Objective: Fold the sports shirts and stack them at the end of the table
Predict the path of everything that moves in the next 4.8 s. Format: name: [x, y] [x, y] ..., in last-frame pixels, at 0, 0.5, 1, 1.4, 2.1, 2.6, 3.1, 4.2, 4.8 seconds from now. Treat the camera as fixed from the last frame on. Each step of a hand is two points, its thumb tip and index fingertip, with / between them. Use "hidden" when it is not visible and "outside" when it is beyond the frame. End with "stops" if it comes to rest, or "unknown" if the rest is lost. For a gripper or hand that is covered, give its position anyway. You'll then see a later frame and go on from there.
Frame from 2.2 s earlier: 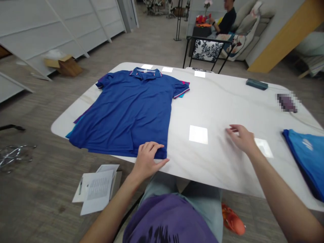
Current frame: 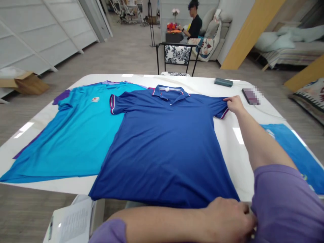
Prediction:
navy blue polo shirt: [167, 148] [181, 149] [175, 144] [182, 141] [182, 141] [182, 141] [182, 141] [190, 139] [190, 144]
left hand: [252, 235]/[254, 234] [160, 191]/[161, 176] [123, 216]/[124, 214] [137, 171]/[141, 165] [188, 94]/[184, 89] [154, 101]/[151, 95] [151, 175]/[156, 158] [130, 93]/[126, 95] [130, 87]/[127, 86]

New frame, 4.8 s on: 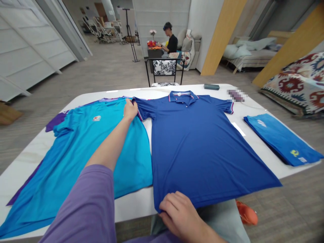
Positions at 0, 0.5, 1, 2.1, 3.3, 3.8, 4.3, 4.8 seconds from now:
navy blue polo shirt: [197, 145] [208, 143] [210, 147] [193, 139] [213, 140] [220, 146] [215, 144] [214, 143]
left hand: [137, 101]/[133, 101] [171, 75]/[167, 76] [198, 94]/[194, 92] unknown
right hand: [162, 214]/[162, 213] [242, 196]/[241, 182] [253, 181]/[252, 164] [195, 92]/[196, 93] [249, 179]/[249, 179] [259, 195]/[245, 183] [256, 202]/[244, 193] [252, 199]/[242, 193]

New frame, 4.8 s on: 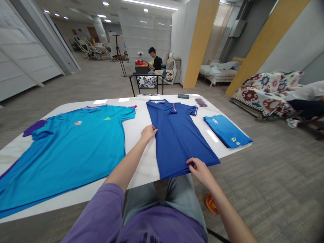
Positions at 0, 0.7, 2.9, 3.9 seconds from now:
navy blue polo shirt: [177, 136] [177, 136] [172, 134] [171, 133]
right hand: [190, 166]/[186, 164] [190, 165]/[186, 164] [194, 164]/[186, 157] [182, 153]/[182, 139]

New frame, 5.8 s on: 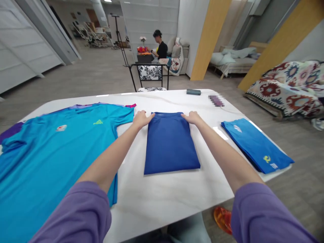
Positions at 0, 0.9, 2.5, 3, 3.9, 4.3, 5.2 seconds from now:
navy blue polo shirt: [171, 143] [232, 142] [259, 144] stops
turquoise T-shirt with green logo: [58, 157] [58, 157] [58, 157] [14, 179] [94, 168] [155, 163] [173, 149]
left hand: [155, 114]/[147, 114] [239, 125]/[219, 112] [98, 214]/[92, 206] [91, 210]/[96, 195] [137, 211]/[132, 215] [217, 211]/[210, 210] [161, 108]/[155, 103]
right hand: [179, 113]/[187, 115] [284, 129]/[270, 114] unknown

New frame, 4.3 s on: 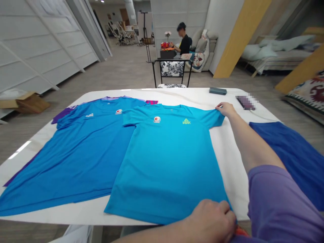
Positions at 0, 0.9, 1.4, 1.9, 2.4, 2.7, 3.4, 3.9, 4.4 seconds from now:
turquoise T-shirt with green logo: [170, 161] [188, 150] [188, 150] [188, 150] [191, 156] [190, 158] [197, 161] [209, 162] [204, 161]
left hand: [238, 232]/[228, 228] [180, 106]/[175, 100] [159, 179]/[162, 158] [144, 163]/[142, 149] [142, 112]/[138, 113] [135, 112]/[132, 111] [152, 98]/[148, 99] [202, 104]/[199, 103] [176, 108]/[175, 105]
right hand: [217, 108]/[218, 108] [193, 107]/[198, 101] [219, 184]/[228, 164] [212, 222]/[218, 193] [136, 231]/[137, 202] [138, 229]/[139, 212] [170, 233]/[170, 237] outside/[218, 236] [226, 190]/[225, 190]

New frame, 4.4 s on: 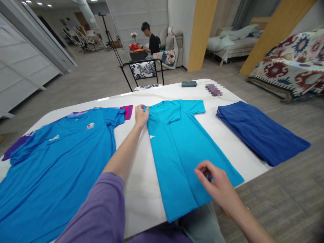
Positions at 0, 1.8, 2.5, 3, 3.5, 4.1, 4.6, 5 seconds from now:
turquoise T-shirt with green logo: [185, 152] [173, 143] [170, 141] [177, 145] [188, 152] [195, 154] [179, 160] [175, 159]
left hand: [147, 108]/[146, 106] [139, 103]/[139, 103] [150, 106]/[147, 107] [168, 112]/[165, 106] [200, 106]/[194, 106] [188, 91]/[189, 94] unknown
right hand: [195, 174]/[196, 174] [157, 198]/[152, 163] [159, 194]/[153, 163] [167, 194]/[164, 167] [234, 171]/[240, 167] [238, 175]/[236, 174] [215, 198]/[208, 194] [203, 205]/[202, 200]

